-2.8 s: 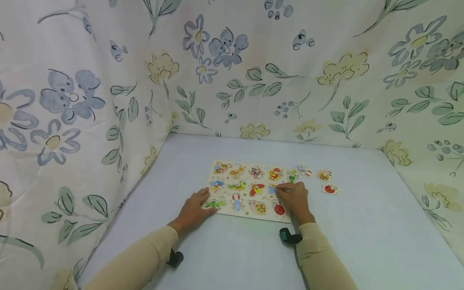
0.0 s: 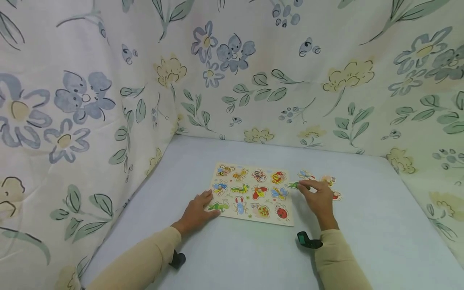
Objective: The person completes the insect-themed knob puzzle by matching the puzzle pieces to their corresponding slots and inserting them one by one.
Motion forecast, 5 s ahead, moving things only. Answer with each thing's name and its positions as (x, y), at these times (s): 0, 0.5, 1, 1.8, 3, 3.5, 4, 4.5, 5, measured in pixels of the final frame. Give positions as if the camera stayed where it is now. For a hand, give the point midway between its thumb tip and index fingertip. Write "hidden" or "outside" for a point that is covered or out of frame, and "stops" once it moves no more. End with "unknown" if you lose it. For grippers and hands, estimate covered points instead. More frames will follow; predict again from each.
green grasshopper puzzle piece: (294, 185) (278, 183) (258, 186) (233, 194) (213, 204) stops
right hand: (300, 185) (283, 183) (262, 185) (234, 195) (214, 202) stops

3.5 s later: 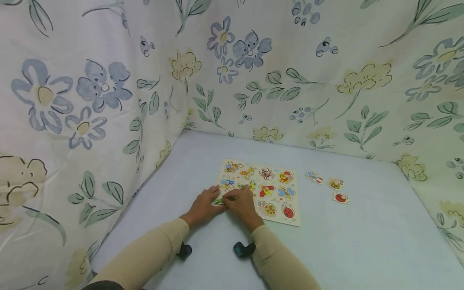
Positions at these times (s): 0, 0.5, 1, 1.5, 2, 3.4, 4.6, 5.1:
right hand: (222, 199) (221, 201) (222, 200) (224, 199) (230, 195) (304, 174) (316, 175) (317, 178)

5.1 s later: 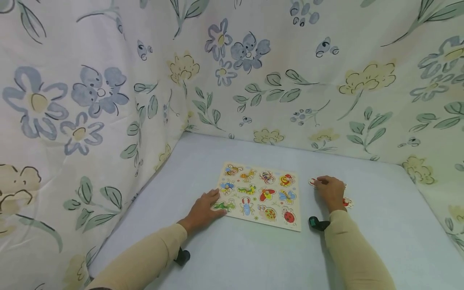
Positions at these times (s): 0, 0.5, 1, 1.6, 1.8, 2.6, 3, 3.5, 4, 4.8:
blue stag beetle puzzle piece: (317, 182) (317, 184) (318, 184) (309, 186) (303, 187) (265, 193) (249, 196) (245, 202) stops
right hand: (319, 181) (320, 184) (320, 182) (308, 185) (301, 186) (262, 193) (246, 197) (243, 202) stops

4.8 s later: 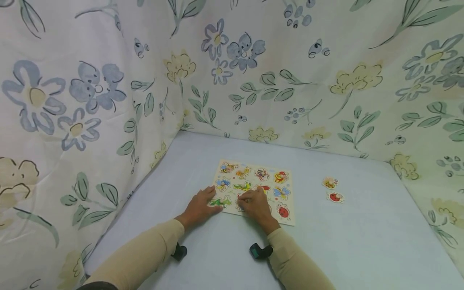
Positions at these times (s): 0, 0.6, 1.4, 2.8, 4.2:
right hand: (237, 201) (238, 201) (264, 189) (334, 178) (332, 179)

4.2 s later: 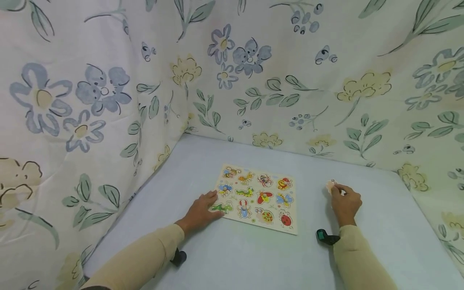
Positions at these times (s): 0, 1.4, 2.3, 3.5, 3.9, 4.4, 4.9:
yellow snail puzzle piece: (332, 187) (296, 197) (275, 204) (264, 214) stops
right hand: (337, 186) (303, 197) (277, 206) (265, 214) (265, 216) (265, 216) (268, 211)

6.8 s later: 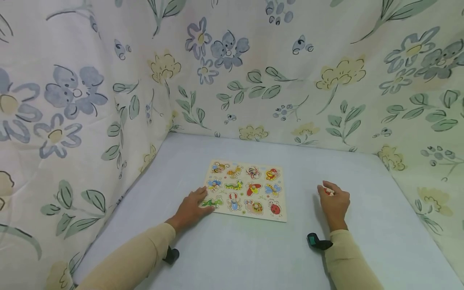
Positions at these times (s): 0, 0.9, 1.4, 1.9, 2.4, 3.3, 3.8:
red ladybug puzzle piece: (328, 192) (325, 191) (324, 191) (319, 190) (308, 190) (278, 195) (274, 200)
right hand: (323, 185) (329, 189) (330, 188) (324, 188) (312, 189) (281, 195) (276, 199)

